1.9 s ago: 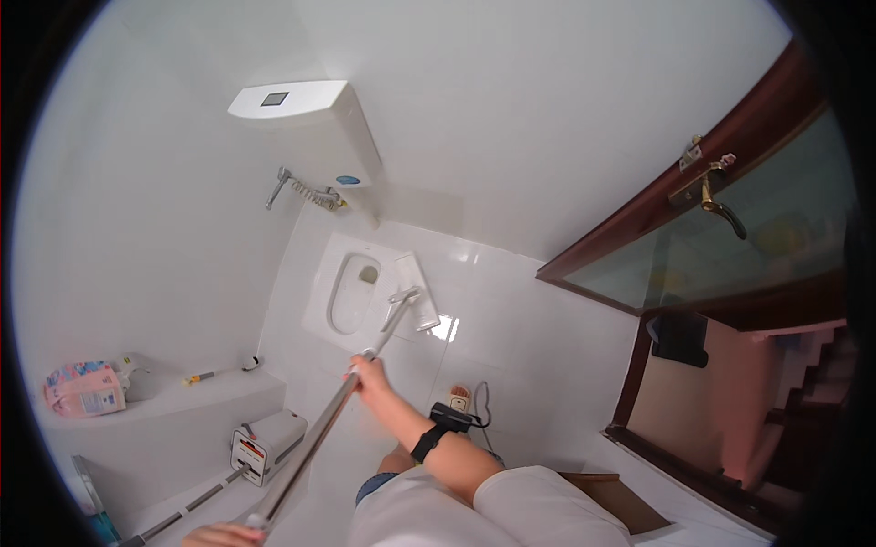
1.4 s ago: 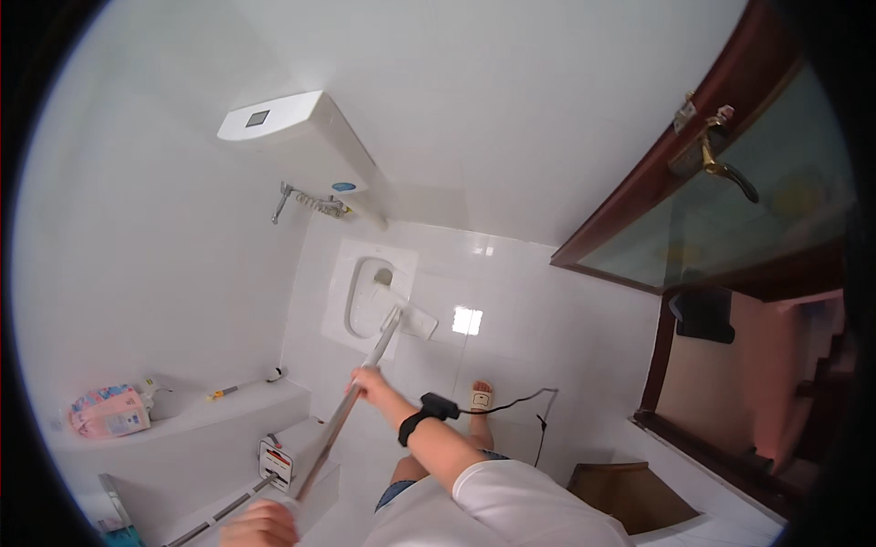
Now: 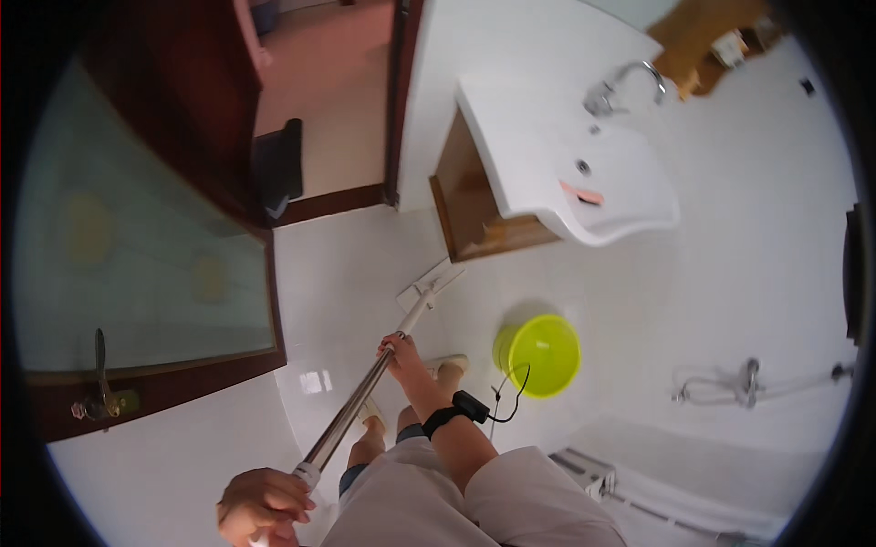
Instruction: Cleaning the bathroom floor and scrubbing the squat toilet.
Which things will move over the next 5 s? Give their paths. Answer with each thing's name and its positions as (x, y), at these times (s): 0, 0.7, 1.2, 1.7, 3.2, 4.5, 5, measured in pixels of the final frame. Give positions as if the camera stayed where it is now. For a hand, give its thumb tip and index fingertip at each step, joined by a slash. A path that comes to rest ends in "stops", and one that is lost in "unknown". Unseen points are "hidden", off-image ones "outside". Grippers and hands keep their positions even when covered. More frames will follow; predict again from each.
flat mop with white and silver handle: (374, 376) (438, 502) (476, 485) (548, 483) (592, 447) (556, 540) outside
left hand: (284, 536)/(280, 524) (419, 533)/(401, 537) outside outside/(580, 546) (614, 502)/(611, 500) outside outside
right hand: (385, 338)/(395, 336) (437, 475)/(438, 474) (449, 432)/(457, 434) (518, 448)/(518, 449) (570, 411)/(568, 417) (534, 495)/(526, 495) (477, 539)/(475, 538)

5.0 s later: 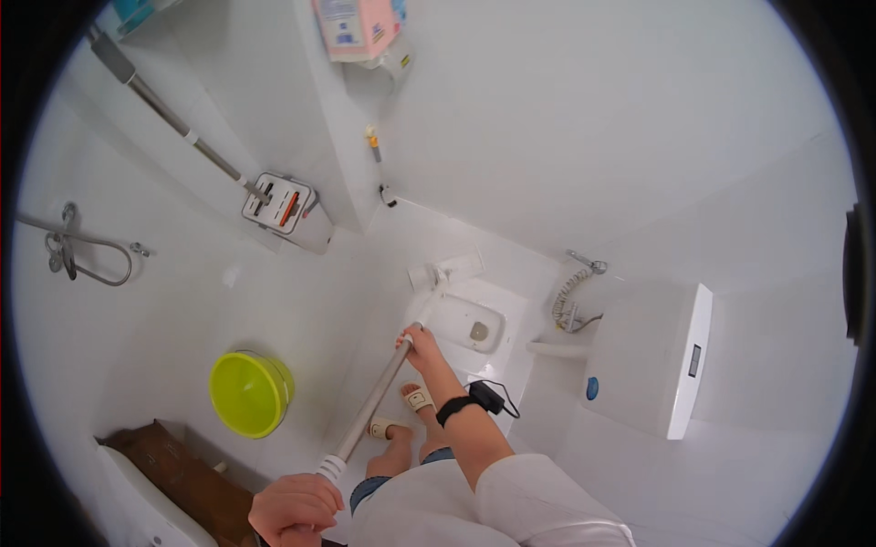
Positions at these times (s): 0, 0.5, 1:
flat mop with white and silver handle: (391, 371) (407, 437) (315, 476)
right hand: (405, 329)/(407, 328) (413, 376)/(408, 381) (347, 403)/(342, 410)

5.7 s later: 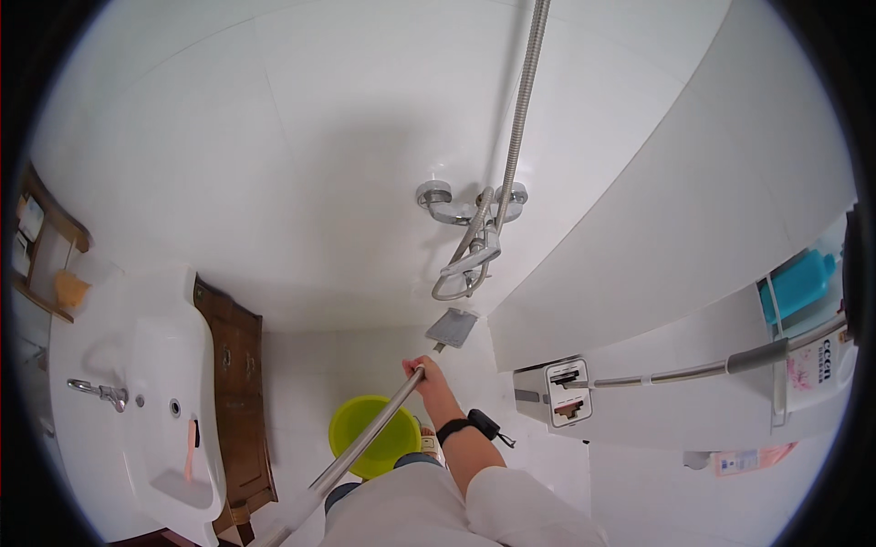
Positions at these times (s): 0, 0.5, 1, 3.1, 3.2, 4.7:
flat mop with white and silver handle: (372, 432) (359, 433) (359, 440) (341, 462) (322, 455) (708, 461)
right hand: (416, 358)/(418, 362) (399, 371)/(401, 374) (401, 371)/(403, 375) (416, 414)/(416, 417) (388, 418)/(388, 423) unknown

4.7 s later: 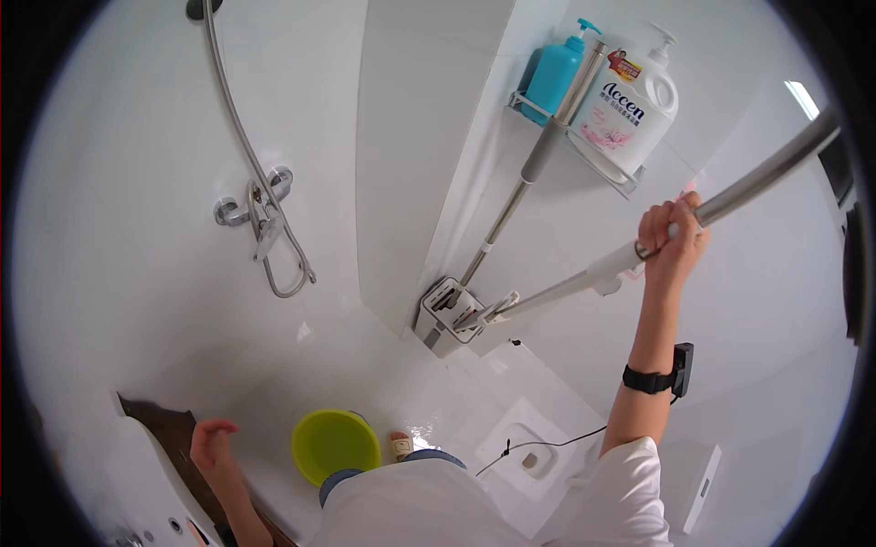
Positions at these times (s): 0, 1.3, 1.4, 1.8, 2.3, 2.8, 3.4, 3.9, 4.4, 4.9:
flat mop with white and silver handle: (602, 271) (522, 323) stops
lime green bucket: (335, 447) (335, 447) (335, 447) (331, 440) (325, 383) (338, 384) (322, 440) (337, 469) (446, 488) outside
left hand: (224, 432)/(228, 430) (311, 488)/(311, 490) (321, 496)/(321, 498) (340, 494)/(341, 494) (319, 394)/(319, 391) (326, 404)/(327, 404) (305, 481)/(306, 481) (299, 497)/(300, 496) (403, 491)/(400, 491) (462, 526)/(457, 525)
right hand: (687, 201)/(687, 220) (493, 386)/(498, 382) (468, 417)/(471, 413) (375, 468)/(387, 462) (362, 392)/(369, 390) (370, 413)/(382, 411) (355, 479)/(366, 474) (362, 504)/(362, 505) (433, 527)/(429, 524) outside

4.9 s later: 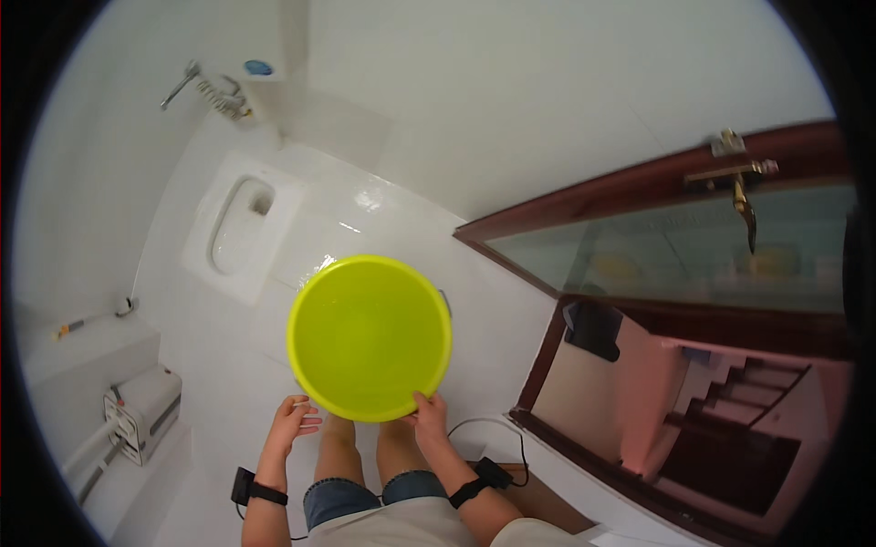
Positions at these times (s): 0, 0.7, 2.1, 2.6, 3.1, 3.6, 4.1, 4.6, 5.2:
lime green bucket: (370, 338) (522, 387) (469, 380) (429, 401) (419, 394) (436, 409) (478, 386) (461, 390) (425, 455)
left hand: (302, 405)/(307, 401) (302, 420)/(302, 417) (308, 444)/(308, 440) (289, 449)/(291, 445) (296, 458)/(299, 454) (291, 448)/(293, 445) (301, 458)/(302, 455) (295, 456)/(297, 453) (245, 446)/(247, 444)
right hand: (416, 393)/(414, 389) (549, 405)/(551, 404) (455, 404)/(460, 405) (380, 431)/(384, 434) (372, 426)/(377, 428) (490, 419)/(489, 416) (474, 428)/(474, 427) (445, 425)/(444, 420) (384, 462)/(383, 465)

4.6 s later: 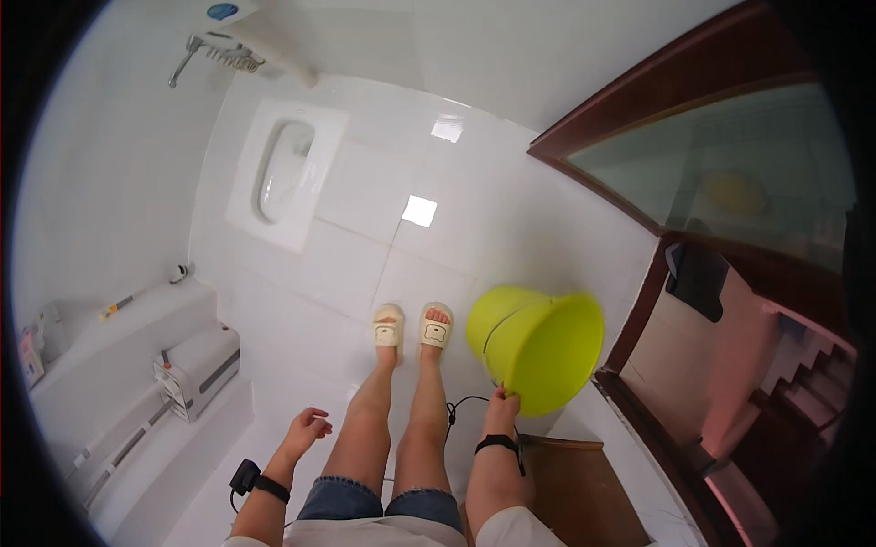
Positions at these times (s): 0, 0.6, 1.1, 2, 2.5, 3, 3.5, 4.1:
lime green bucket: (537, 347) (488, 421) (472, 447) hidden hidden hidden hidden hidden
black handheld shower head: hidden hidden hidden hidden outside hidden (154, 383) (230, 336)
left hand: (321, 421)/(326, 417) (276, 406)/(280, 403) (277, 429)/(281, 424) (210, 543)/outside outside unknown
right hand: (514, 389)/(513, 383) (440, 425)/(440, 427) (470, 414)/(465, 408) (231, 225)/(235, 222) (219, 260)/(222, 256) (206, 253)/(208, 252) (180, 355)/(179, 349) (253, 327)/(253, 320)

